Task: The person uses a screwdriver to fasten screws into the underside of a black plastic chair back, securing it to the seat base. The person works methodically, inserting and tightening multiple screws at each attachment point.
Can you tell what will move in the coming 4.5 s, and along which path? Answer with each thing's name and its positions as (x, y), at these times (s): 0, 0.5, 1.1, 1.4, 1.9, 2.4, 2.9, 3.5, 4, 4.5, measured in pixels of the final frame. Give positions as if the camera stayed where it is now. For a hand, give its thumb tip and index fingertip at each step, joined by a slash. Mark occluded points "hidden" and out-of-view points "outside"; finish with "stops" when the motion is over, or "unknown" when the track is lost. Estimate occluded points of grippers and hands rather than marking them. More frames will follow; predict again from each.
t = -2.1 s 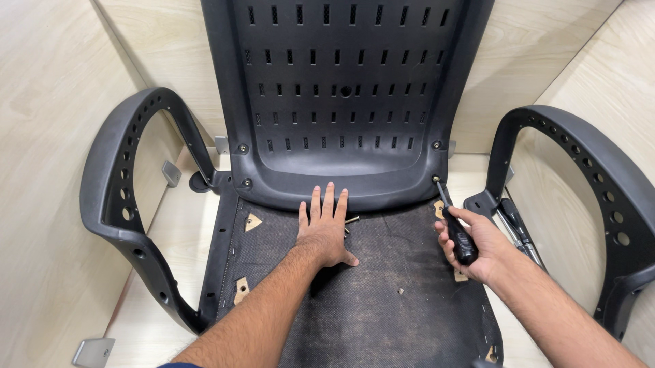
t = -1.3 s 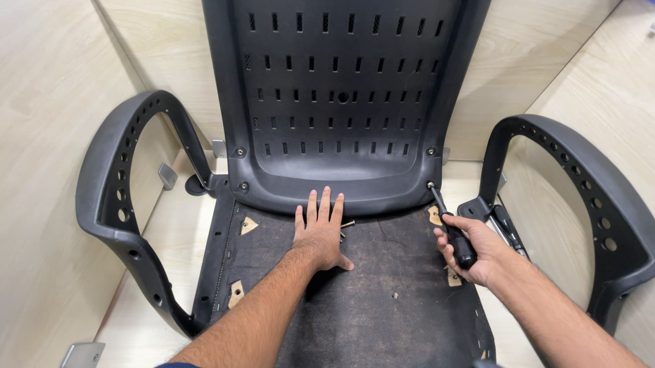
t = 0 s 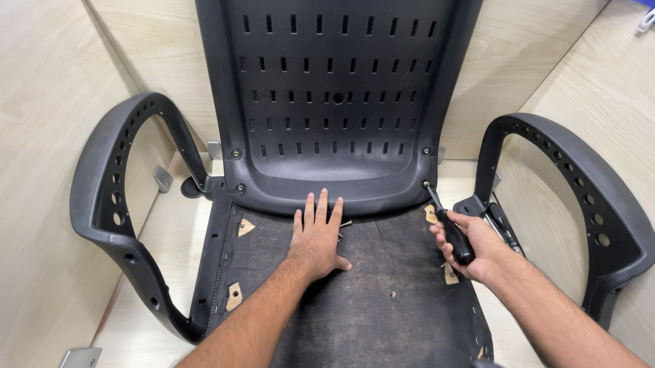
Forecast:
bunch of brass screws: (344, 226) (344, 226) (342, 234) (345, 236) stops
left hand: (350, 271)/(339, 201) (354, 267)/(347, 229) (353, 267)/(343, 237) (329, 261)/(339, 237) (327, 252)/(337, 241) (345, 254)/(337, 198) (348, 265)/(347, 203) (349, 267)/(346, 228) stops

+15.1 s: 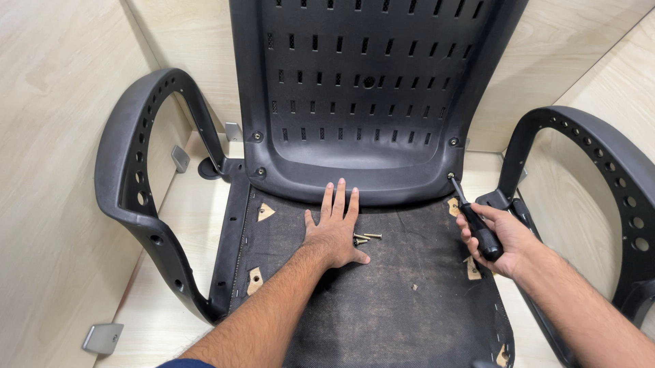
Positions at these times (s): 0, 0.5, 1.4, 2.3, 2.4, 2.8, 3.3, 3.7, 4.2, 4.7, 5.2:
black-handled screwdriver: (474, 219) (476, 219) (476, 220) (476, 216) (477, 215) (479, 215) (476, 215) (475, 216) (472, 217) (423, 253) (402, 262)
bunch of brass screws: (365, 238) (365, 238) (365, 238) (365, 238) (365, 238) (365, 238) (365, 238) (365, 238) (365, 238) (376, 236) (353, 233)
right hand: (472, 206)/(464, 218) (476, 207)/(465, 220) (479, 210)/(470, 224) (479, 200)/(462, 215) (480, 199)/(462, 214) (481, 199)/(460, 211) (479, 199)/(460, 214) (479, 198)/(458, 209) (476, 201)/(457, 211) (415, 260)/(431, 267) (398, 272)/(413, 273)

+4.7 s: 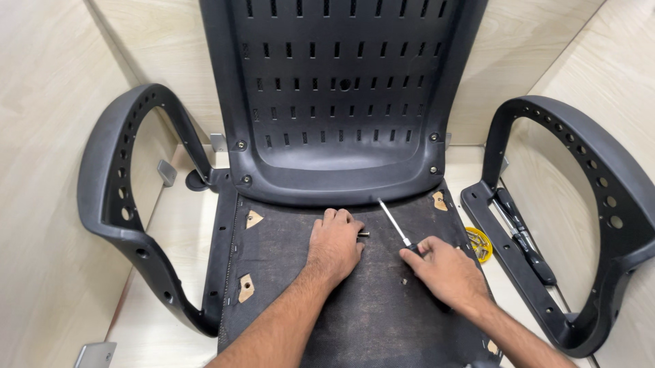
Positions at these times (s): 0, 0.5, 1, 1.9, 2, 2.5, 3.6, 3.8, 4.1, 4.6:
black-handled screwdriver: (411, 248) (392, 258) (386, 252) (387, 252) (387, 251) stops
brass screw: hidden (326, 207) (278, 227) (310, 240) (286, 216) (250, 177) stops
bunch of brass screws: (363, 234) (342, 234) stops
left hand: (364, 244)/(358, 224) (324, 212)/(318, 205) (278, 230)/(275, 228) (306, 243)/(299, 238) (285, 222)/(278, 218) (251, 183)/(250, 182) (253, 183)/(246, 184) stops
right hand: (404, 255)/(421, 261) (389, 269)/(404, 269) (378, 259)/(394, 255) (379, 259)/(394, 259) (379, 259)/(393, 258) (378, 260)/(391, 263) stops

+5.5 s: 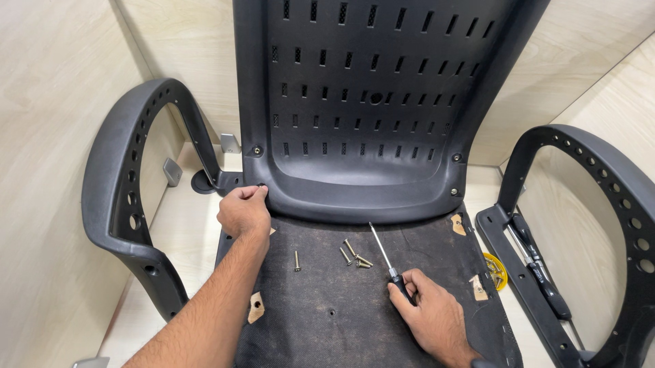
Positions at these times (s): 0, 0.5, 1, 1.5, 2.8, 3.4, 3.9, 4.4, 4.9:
black-handled screwdriver: (396, 280) (396, 280) (396, 281) (397, 284) (266, 252) (263, 250) (262, 248) (267, 246) (272, 241)
right hand: (390, 290)/(401, 295) (390, 290)/(402, 294) (390, 292)/(401, 295) (391, 293)/(403, 297) (266, 238)/(264, 263) (268, 232)/(254, 251) (263, 234)/(257, 250) (261, 230)/(254, 248) (278, 227)/(253, 243)

